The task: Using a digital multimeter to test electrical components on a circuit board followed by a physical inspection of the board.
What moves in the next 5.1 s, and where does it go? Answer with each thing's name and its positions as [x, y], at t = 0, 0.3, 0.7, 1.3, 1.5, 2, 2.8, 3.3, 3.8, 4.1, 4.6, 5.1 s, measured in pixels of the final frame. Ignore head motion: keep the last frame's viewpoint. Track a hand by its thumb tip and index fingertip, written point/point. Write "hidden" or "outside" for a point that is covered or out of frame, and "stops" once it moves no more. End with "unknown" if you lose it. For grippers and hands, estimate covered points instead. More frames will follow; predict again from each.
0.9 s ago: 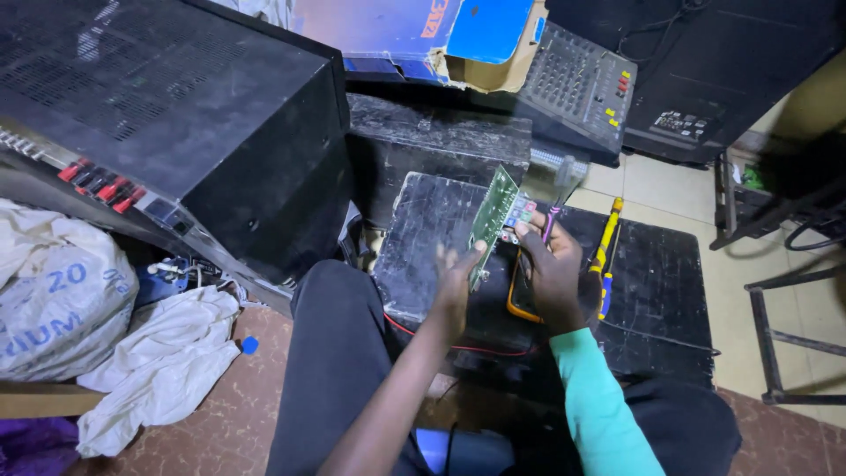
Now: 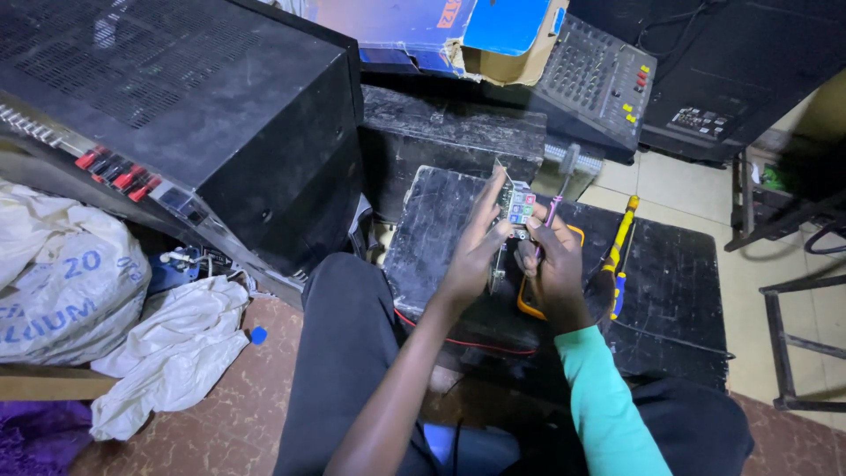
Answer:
green circuit board: [509, 225] [512, 216] [509, 214] [520, 213] [523, 214] [489, 208] [472, 222] [469, 231] [489, 236] stops
brush with purple handle: [556, 196] [557, 191] [554, 196] [580, 191] [582, 194] [570, 193] [547, 222] [533, 242] [551, 231] [544, 232] [539, 230] [534, 235]
left hand: [510, 224]/[505, 171] [514, 262]/[503, 200] [508, 255]/[496, 194] [515, 252]/[515, 198] [515, 249]/[516, 197] [476, 230]/[471, 194] [418, 232]/[418, 210] [483, 251]/[483, 244] [464, 245]/[475, 236] [443, 222]/[417, 227] [480, 230]/[488, 213] [473, 228]/[486, 221]
right hand: [529, 219]/[520, 201] [533, 213]/[519, 195] [533, 224]/[525, 200] [542, 215]/[541, 192] [544, 216]/[543, 194] [536, 215]/[538, 193] [528, 227]/[531, 216] [512, 241]/[527, 243] [524, 248]/[543, 225] [517, 245]/[532, 232] [520, 245]/[537, 233] [513, 252]/[532, 235]

